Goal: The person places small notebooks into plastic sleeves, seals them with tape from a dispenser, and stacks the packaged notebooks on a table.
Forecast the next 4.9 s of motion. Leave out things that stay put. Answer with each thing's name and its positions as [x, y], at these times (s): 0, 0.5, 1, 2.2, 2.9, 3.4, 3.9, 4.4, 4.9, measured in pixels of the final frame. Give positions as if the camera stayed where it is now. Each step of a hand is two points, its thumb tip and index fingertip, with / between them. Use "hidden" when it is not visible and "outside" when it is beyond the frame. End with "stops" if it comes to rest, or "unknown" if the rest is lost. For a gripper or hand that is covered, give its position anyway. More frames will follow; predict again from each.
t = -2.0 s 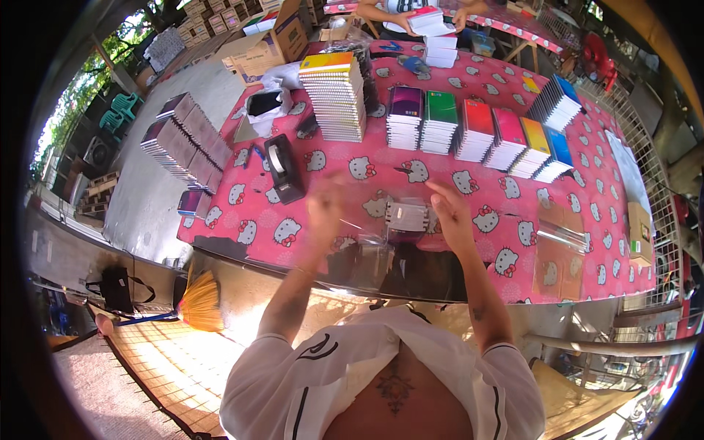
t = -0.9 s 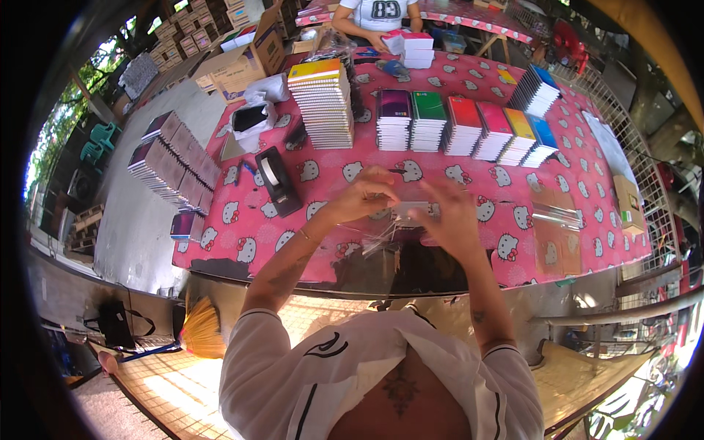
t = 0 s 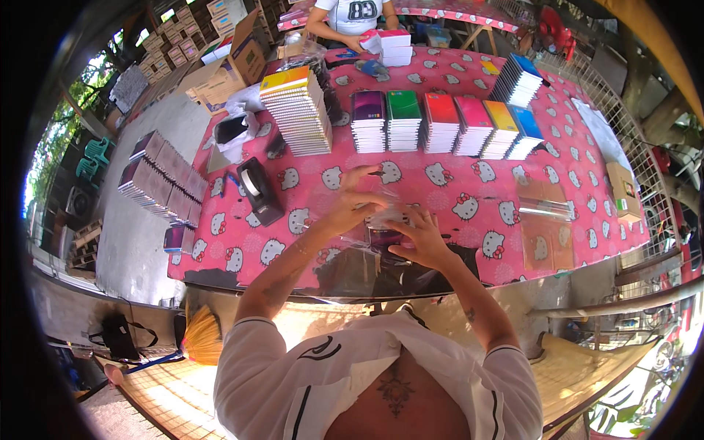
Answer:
wrapped purple-covered notebook bundle: [388, 228] [382, 222] [385, 231] [380, 221] [374, 223] [280, 206] [174, 239] [176, 225] [176, 225]
clear plastic wrapping sheet: hidden hidden hidden hidden hidden hidden hidden [336, 223] [381, 233]
left hand: [380, 212]/[386, 208] [375, 206]/[377, 189] [378, 233]/[377, 218] [267, 218]/[268, 217] [377, 202]/[375, 202] [284, 232]/[262, 214] [168, 238]/[173, 239] [332, 234]/[324, 216] [379, 284]/[372, 254]
right hand: [394, 250]/[388, 226] [389, 211]/[389, 197] [387, 231]/[389, 205] [393, 214]/[389, 200] [390, 215]/[396, 195] [390, 265]/[394, 239] [385, 274]/[389, 243] [376, 273]/[382, 243] [415, 292]/[417, 262]

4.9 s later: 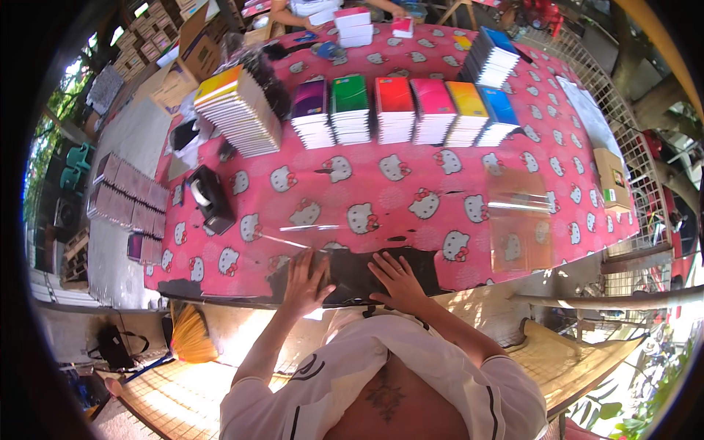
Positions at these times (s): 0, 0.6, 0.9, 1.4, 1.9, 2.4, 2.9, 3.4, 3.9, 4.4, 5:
bundle of assorted small spiral notebooks: hidden hidden hidden [432, 192] [425, 210] [426, 215] [427, 214] [433, 212] [432, 215] [427, 209] [427, 208]
clear plastic wrapping sheet: [324, 242] [357, 223] stops
left hand: [334, 288]/[325, 258] [466, 145]/[469, 123] [465, 115]/[471, 106] [412, 213]/[424, 202] [354, 112]/[357, 90] [429, 187]/[419, 184] [352, 112]/[356, 92] [432, 183]/[434, 159] [448, 178]/[431, 177] [315, 110]/[320, 97] [413, 208]/[407, 193]
right hand: [372, 297]/[372, 265] [513, 135]/[513, 122] [510, 136]/[510, 124] [454, 215]/[451, 209] [435, 125]/[435, 109] [448, 191]/[440, 182] [467, 149]/[464, 136] [453, 134]/[452, 116] [444, 219]/[443, 209] [429, 205]/[448, 194] [430, 197]/[432, 194]

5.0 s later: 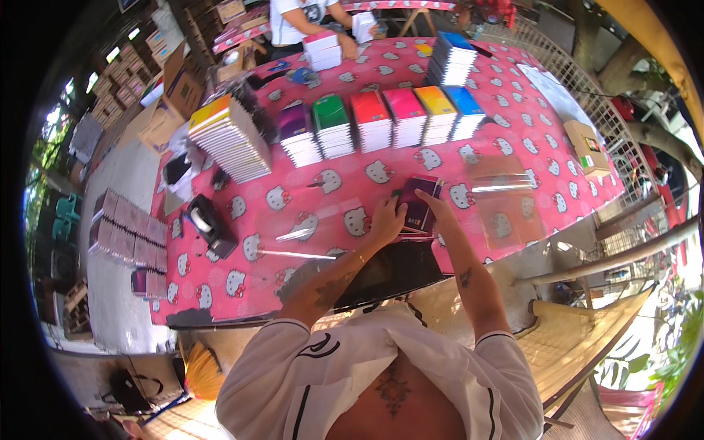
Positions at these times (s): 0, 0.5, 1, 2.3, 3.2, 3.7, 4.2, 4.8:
bundle of assorted small spiral notebooks: [419, 205] [352, 242] [333, 240] [331, 241] [336, 229] stops
clear plastic wrapping sheet: [324, 242] [324, 242] [324, 242] [324, 242] [324, 242] [344, 245] [345, 246] [344, 237]
left hand: [406, 206]/[399, 194] [345, 260]/[336, 228] [339, 259]/[317, 224] [343, 240]/[318, 220] [325, 217]/[311, 233] [307, 219]/[310, 235] [311, 248]/[309, 242] [294, 249]/[299, 245]
right hand: [420, 193]/[422, 192] [377, 219]/[370, 217] [333, 256]/[347, 211] [348, 281]/[355, 246] [340, 289]/[331, 279] [361, 226]/[361, 227] [368, 237]/[368, 228] [324, 268]/[325, 244]

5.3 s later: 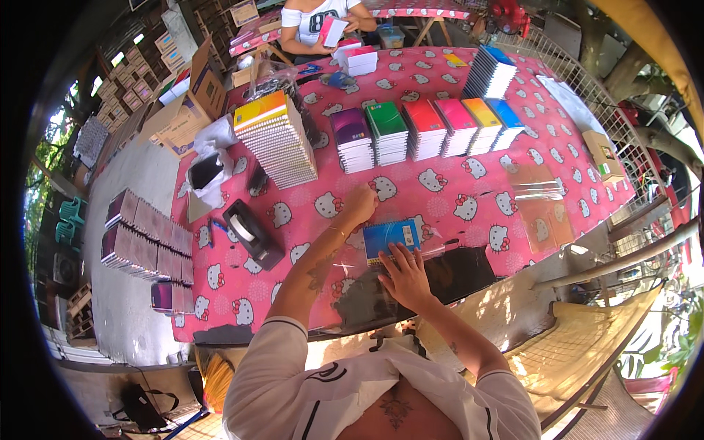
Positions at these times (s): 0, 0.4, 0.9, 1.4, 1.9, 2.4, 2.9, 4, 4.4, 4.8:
bundle of assorted small spiral notebooks: [392, 240] [395, 239] [390, 240] [389, 243] [390, 241] [390, 241] [391, 238] [392, 244] [389, 244] [379, 247]
clear plastic wrapping sheet: [392, 235] [397, 233] [394, 242] [391, 245] [390, 243] [387, 244] [395, 239] [395, 247] [388, 246] [376, 246]
left hand: [377, 199]/[376, 195] [384, 214]/[385, 207] [386, 249]/[386, 243] [386, 249]/[387, 240] [284, 254]/[279, 246] [268, 257]/[270, 256] [394, 238]/[384, 243] [261, 248]/[254, 246] [266, 256]/[269, 258] [362, 233]/[366, 222]
right hand: [383, 276]/[384, 253] [386, 274]/[385, 252] [388, 267]/[383, 251] [427, 234]/[426, 219] [404, 260]/[399, 243] [406, 262]/[402, 245] [402, 263]/[401, 250] [408, 240]/[402, 222] [381, 249]/[376, 229] [375, 253]/[369, 233]

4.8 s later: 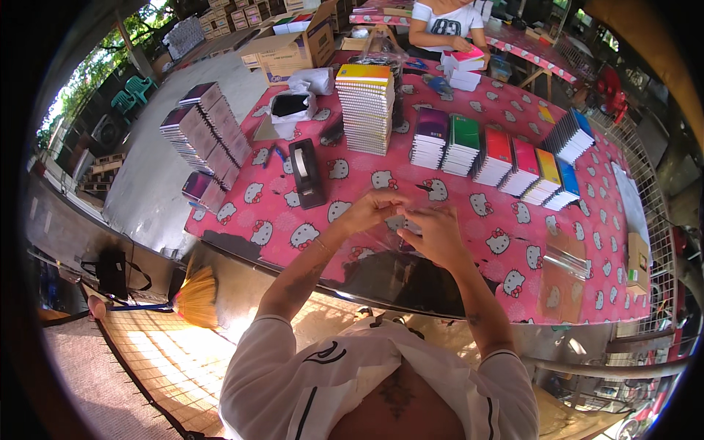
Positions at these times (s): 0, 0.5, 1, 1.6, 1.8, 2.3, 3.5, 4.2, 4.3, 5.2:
clear plastic wrapping sheet: [407, 224] [417, 225] stops
left hand: [399, 213]/[407, 205] [419, 216]/[427, 210] [410, 221]/[409, 200] [418, 218]/[417, 211] [420, 217]/[417, 208] [419, 238]/[412, 194] [422, 222]/[419, 207] [422, 213]/[419, 208] [421, 212]/[418, 208] [301, 193]/[301, 194]
right hand: [402, 233]/[406, 215] [423, 254]/[425, 228] [425, 222]/[423, 198] [424, 229]/[429, 213] [428, 216]/[438, 199] [425, 237]/[441, 203] [428, 220]/[432, 204] [431, 221]/[429, 216] [429, 223]/[428, 218] [428, 221]/[421, 217]

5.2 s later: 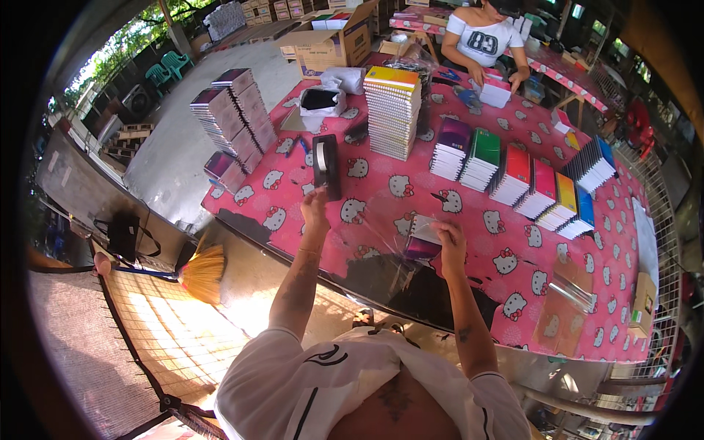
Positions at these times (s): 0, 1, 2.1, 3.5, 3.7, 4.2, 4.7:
bundle of assorted small spiral notebooks: [425, 238] [433, 236] [461, 263] stops
clear plastic wrapping sheet: [426, 232] [433, 233] [462, 260] stops
left hand: [315, 186]/[316, 187] [437, 245]/[450, 209] [322, 180]/[314, 179] [446, 244]/[454, 245] [455, 246]/[460, 248] [474, 244]/[479, 214] [464, 262]/[472, 249]
right hand: [436, 229]/[430, 225] [449, 254]/[447, 249] [452, 266]/[463, 250] [455, 288]/[477, 272] [448, 290]/[459, 266] [464, 277]/[473, 259] [460, 279]/[480, 245]

